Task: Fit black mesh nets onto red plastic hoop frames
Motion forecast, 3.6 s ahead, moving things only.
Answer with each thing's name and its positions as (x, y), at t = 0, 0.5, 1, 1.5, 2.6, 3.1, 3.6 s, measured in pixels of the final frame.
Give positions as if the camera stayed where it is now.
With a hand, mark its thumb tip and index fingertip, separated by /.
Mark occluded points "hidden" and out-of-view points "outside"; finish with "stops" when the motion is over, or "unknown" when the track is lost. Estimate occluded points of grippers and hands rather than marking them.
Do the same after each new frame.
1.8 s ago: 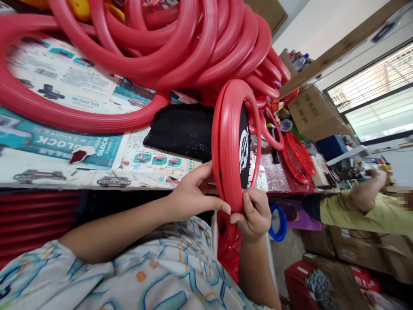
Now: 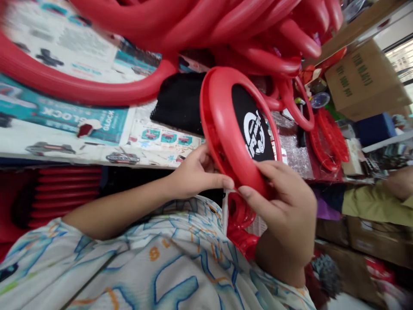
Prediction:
red hoop frame with black mesh net: (241, 133) (247, 116) (252, 118) (253, 113) (251, 121) (247, 136) (209, 189)
left hand: (240, 190)/(228, 155) (267, 195)/(252, 153) (263, 199)/(254, 154) (270, 201)/(255, 157) (255, 190)/(243, 166) (224, 168)/(216, 166) unknown
right hand: (237, 184)/(244, 165) (255, 184)/(260, 160) (254, 190)/(262, 162) (266, 198)/(274, 166) (242, 188)/(246, 162) (232, 186)/(249, 161) (274, 188)/(287, 163)

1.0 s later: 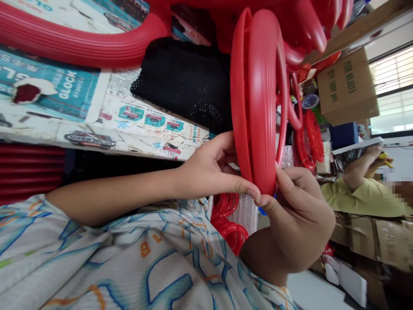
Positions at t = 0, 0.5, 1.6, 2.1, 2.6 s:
red hoop frame with black mesh net: (259, 105) (263, 99) (255, 109) (248, 127) (203, 183)
left hand: (260, 196)/(256, 147) (271, 200)/(256, 151) (253, 186)/(240, 160) (219, 160)/(210, 157) unknown
right hand: (249, 185)/(263, 157) (263, 195)/(275, 163) (235, 182)/(244, 155) (225, 180)/(247, 155) (269, 185)/(287, 160)

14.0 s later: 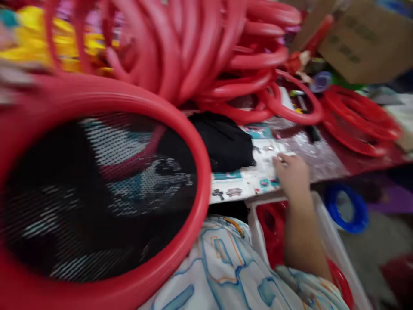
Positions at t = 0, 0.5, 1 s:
right hand: (279, 155)/(278, 155) (265, 146)/(270, 142) unknown

